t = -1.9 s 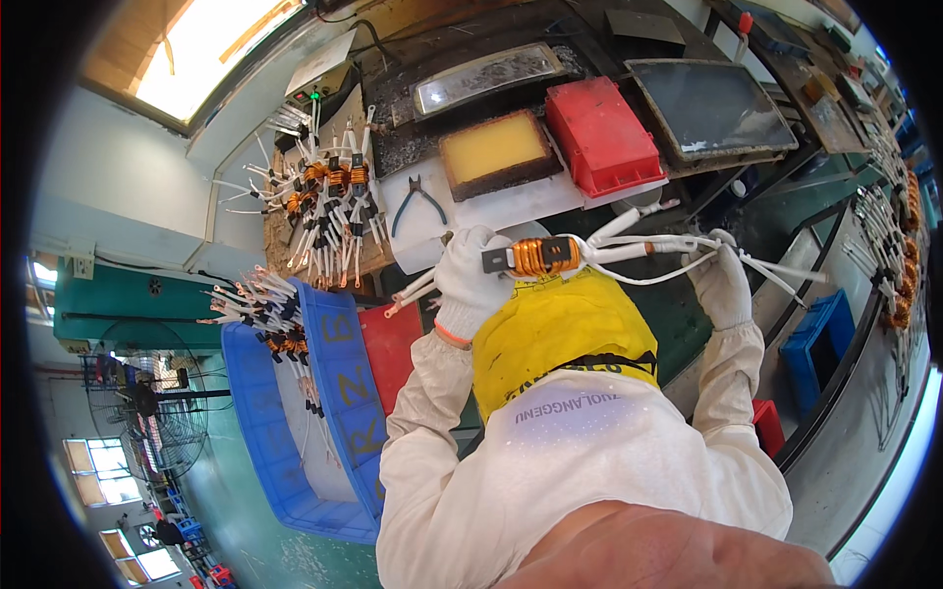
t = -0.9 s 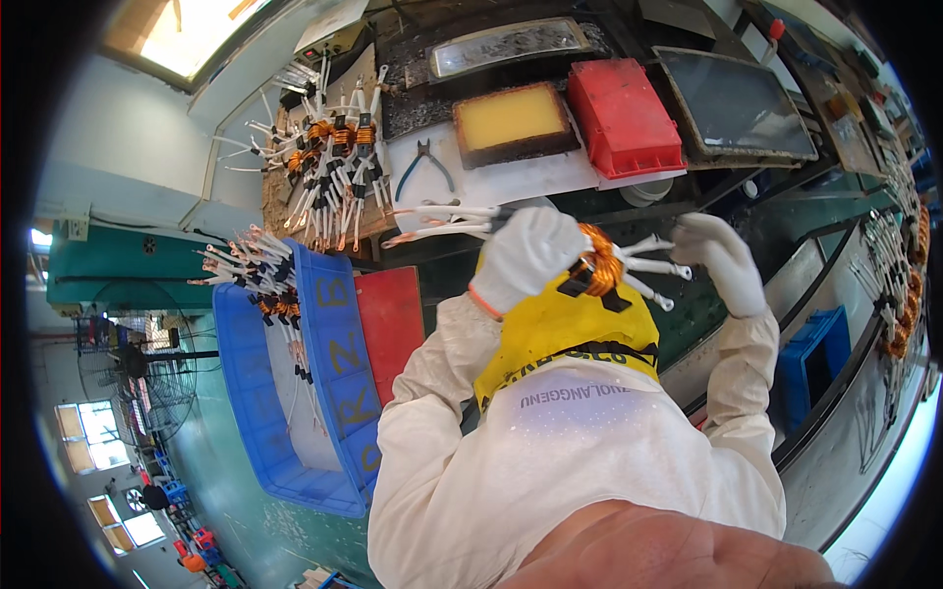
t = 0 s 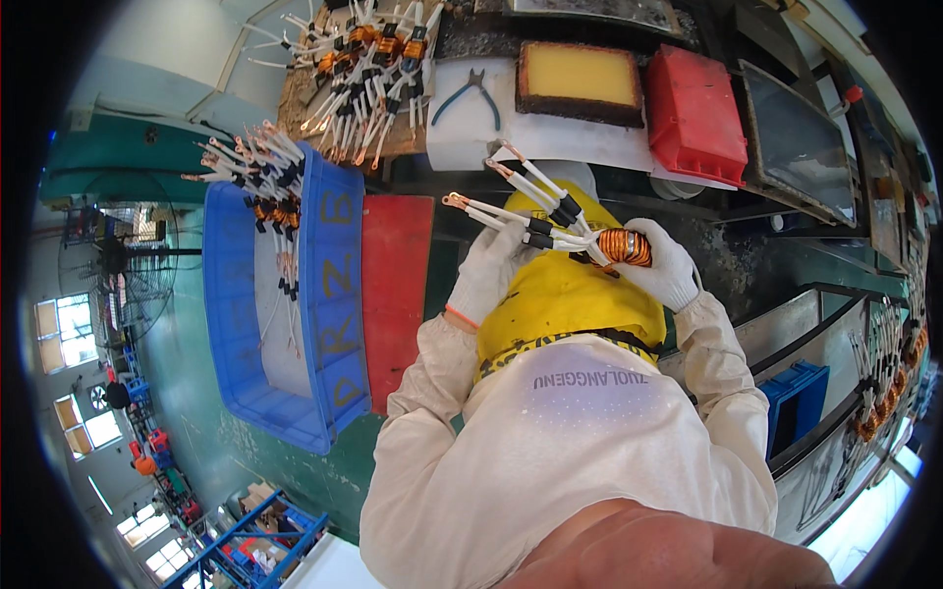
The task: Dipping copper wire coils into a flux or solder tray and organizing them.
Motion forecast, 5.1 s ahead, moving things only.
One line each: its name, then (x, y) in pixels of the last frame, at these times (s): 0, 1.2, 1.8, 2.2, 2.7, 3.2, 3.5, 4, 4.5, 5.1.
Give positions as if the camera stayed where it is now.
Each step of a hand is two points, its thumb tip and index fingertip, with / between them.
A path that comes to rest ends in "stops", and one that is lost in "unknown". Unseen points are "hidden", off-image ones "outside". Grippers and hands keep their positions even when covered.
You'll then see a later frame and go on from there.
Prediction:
left hand: (525, 234)/(531, 222) (477, 206)/(483, 185) (467, 216)/(471, 203) (477, 221)/(473, 198) (460, 218)/(465, 202) (490, 214)/(497, 203) (527, 198)/(529, 197) (522, 185)/(529, 182) (471, 169)/(490, 159) (494, 182)/(502, 177)

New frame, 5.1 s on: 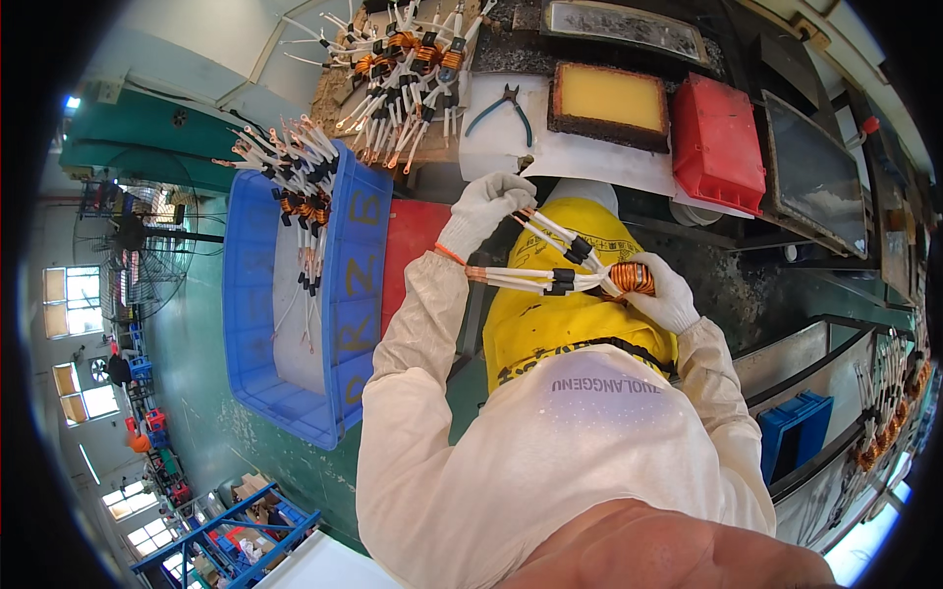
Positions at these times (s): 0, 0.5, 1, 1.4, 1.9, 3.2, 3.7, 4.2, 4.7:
copper coil with white sleeved leads: (629, 278) (632, 276) (633, 271) (629, 273) (630, 272) (734, 145) (727, 126) (722, 125) (744, 114)
left hand: (524, 194)/(530, 190) (517, 201)/(519, 206) (488, 211)/(496, 211) (492, 197)/(500, 193) (477, 225)/(486, 222) (726, 165)/(748, 183) (719, 142)/(745, 163) (716, 142)/(740, 166) (734, 132)/(753, 144)
right hand: (629, 296)/(635, 260) (631, 294)/(639, 259) (633, 287)/(643, 252) (629, 290)/(637, 254) (632, 288)/(641, 252) (750, 144)/(737, 105) (738, 121)/(724, 93) (731, 118)/(718, 92) (754, 111)/(743, 80)

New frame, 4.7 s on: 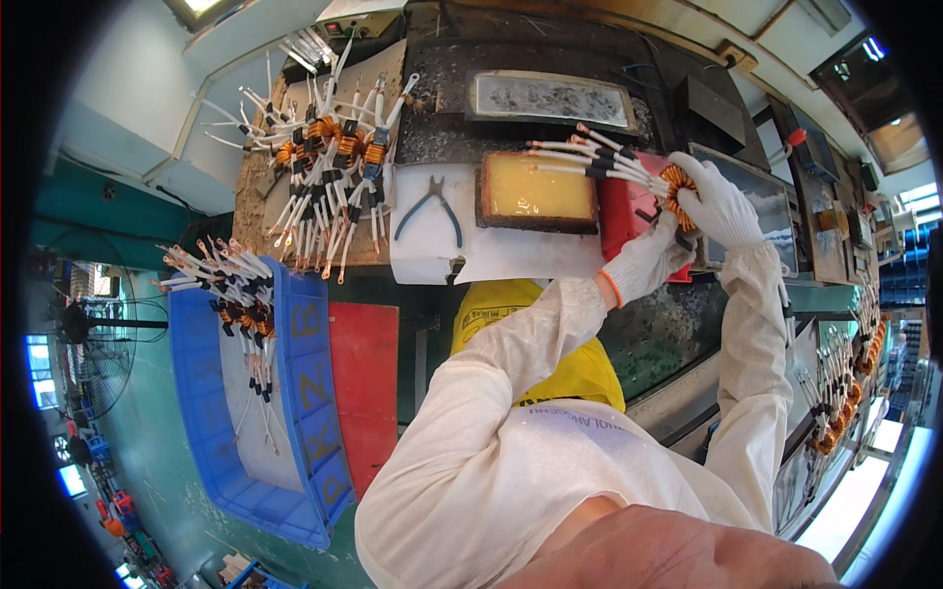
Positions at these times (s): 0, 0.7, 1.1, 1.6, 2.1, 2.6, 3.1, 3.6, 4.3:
copper coil with white sleeved leads: (676, 194) (671, 155) (667, 155) stops
left hand: (665, 213)/(684, 219) (655, 166)/(673, 171) stops
right hand: (687, 194)/(678, 160) (678, 153)/(677, 126) (675, 151)/(675, 126) stops

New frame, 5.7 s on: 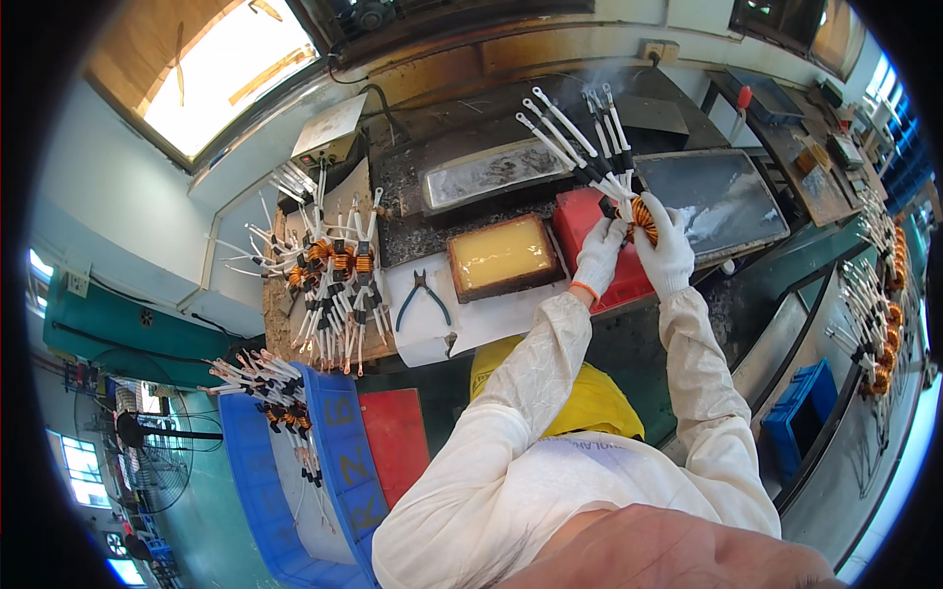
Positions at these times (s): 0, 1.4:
left hand: (620, 220)/(627, 220) (620, 297)/(625, 266)
right hand: (641, 231)/(650, 197) (640, 232)/(664, 211)

